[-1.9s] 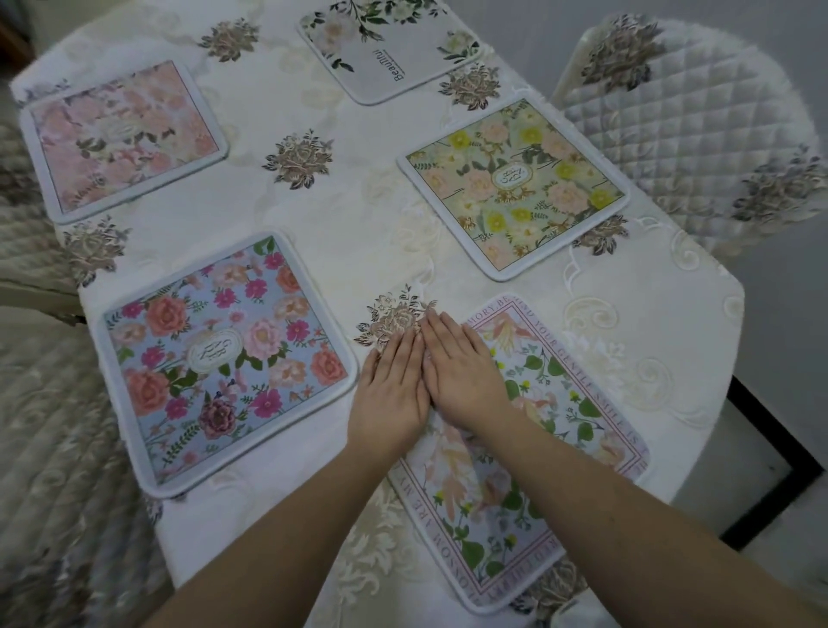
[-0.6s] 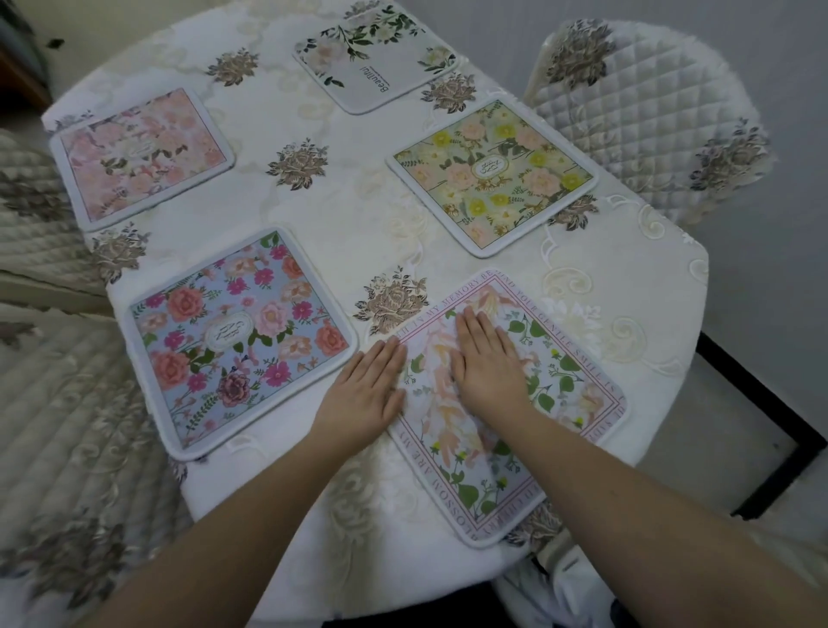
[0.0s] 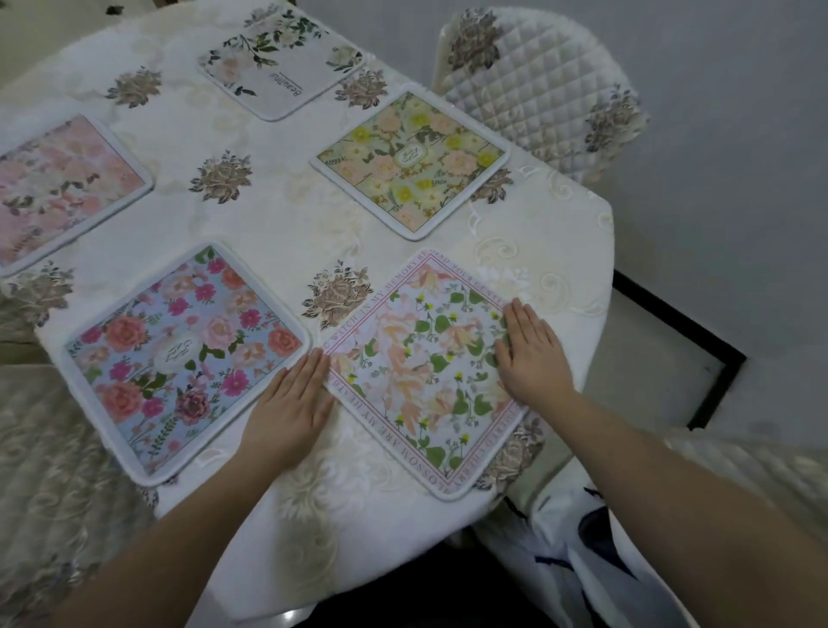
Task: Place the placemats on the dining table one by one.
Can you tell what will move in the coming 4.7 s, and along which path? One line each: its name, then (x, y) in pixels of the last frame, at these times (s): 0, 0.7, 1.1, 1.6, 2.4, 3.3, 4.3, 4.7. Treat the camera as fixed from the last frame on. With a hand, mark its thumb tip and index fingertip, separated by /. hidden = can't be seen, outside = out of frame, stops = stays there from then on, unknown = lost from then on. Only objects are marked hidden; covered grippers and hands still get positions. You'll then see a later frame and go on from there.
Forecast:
left hand: (329, 394)/(322, 355) (408, 398)/(406, 360) (390, 396)/(388, 353) (370, 382)/(363, 344) (355, 411)/(356, 366) outside/(430, 599) outside outside
right hand: (501, 339)/(512, 307) (424, 413)/(435, 377) (510, 384)/(526, 350) (462, 390)/(478, 353) (447, 457)/(471, 418) outside outside outside

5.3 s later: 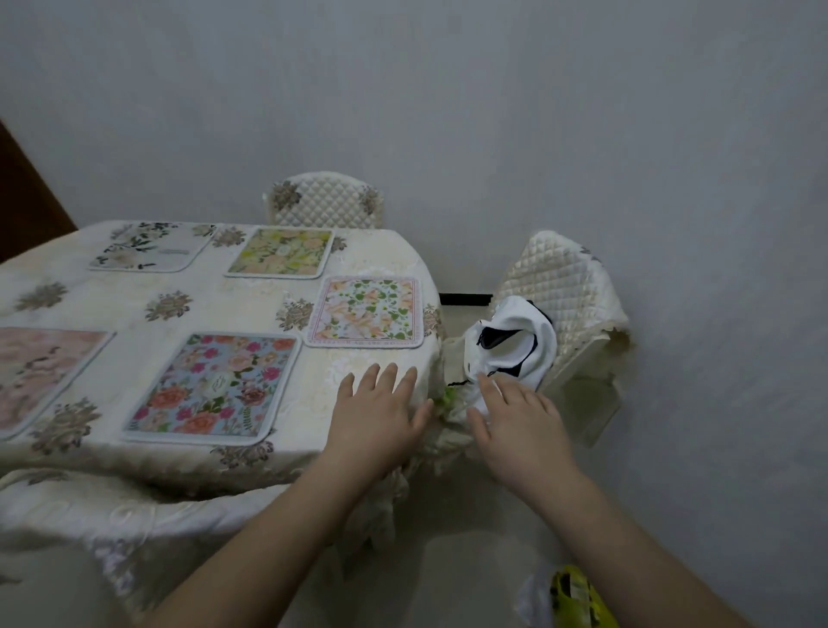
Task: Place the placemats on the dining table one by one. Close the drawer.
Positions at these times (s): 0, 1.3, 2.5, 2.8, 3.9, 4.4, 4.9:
left hand: (429, 397)/(413, 359) outside unknown
right hand: (472, 407)/(481, 385) outside unknown

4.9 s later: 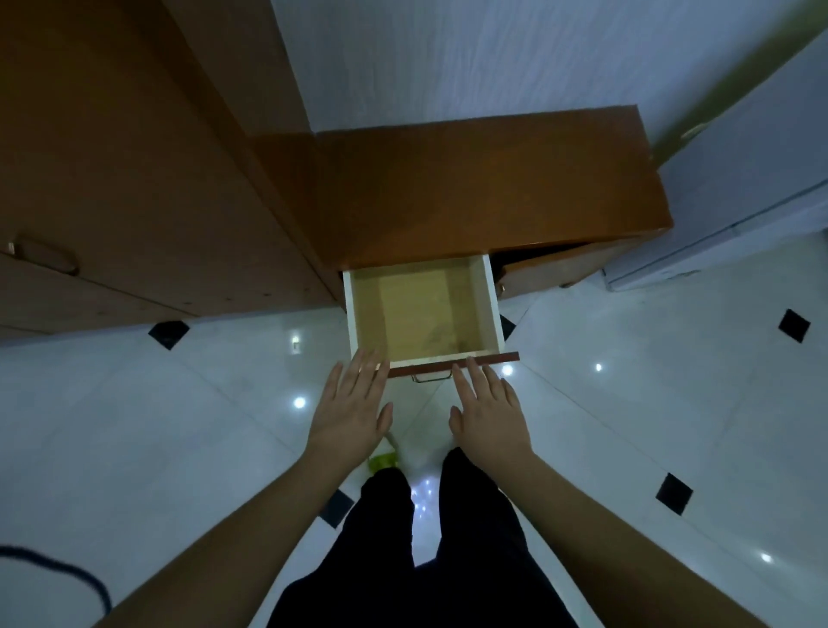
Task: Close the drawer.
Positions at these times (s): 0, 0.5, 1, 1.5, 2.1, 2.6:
wooden drawer with white sides and metal handle: (426, 317) (426, 317) (424, 320) (422, 295) (416, 273) (418, 270)
left hand: (388, 403)/(379, 369) (409, 393)/(393, 374) (365, 367)/(386, 383) (349, 333)/(381, 341) (341, 272)/(372, 282) (348, 261)/(380, 271)
right hand: (454, 422)/(461, 378) (453, 382)/(448, 353) (487, 353)/(478, 365) (487, 306)/(473, 318) (488, 251)/(463, 269) (484, 253)/(459, 265)

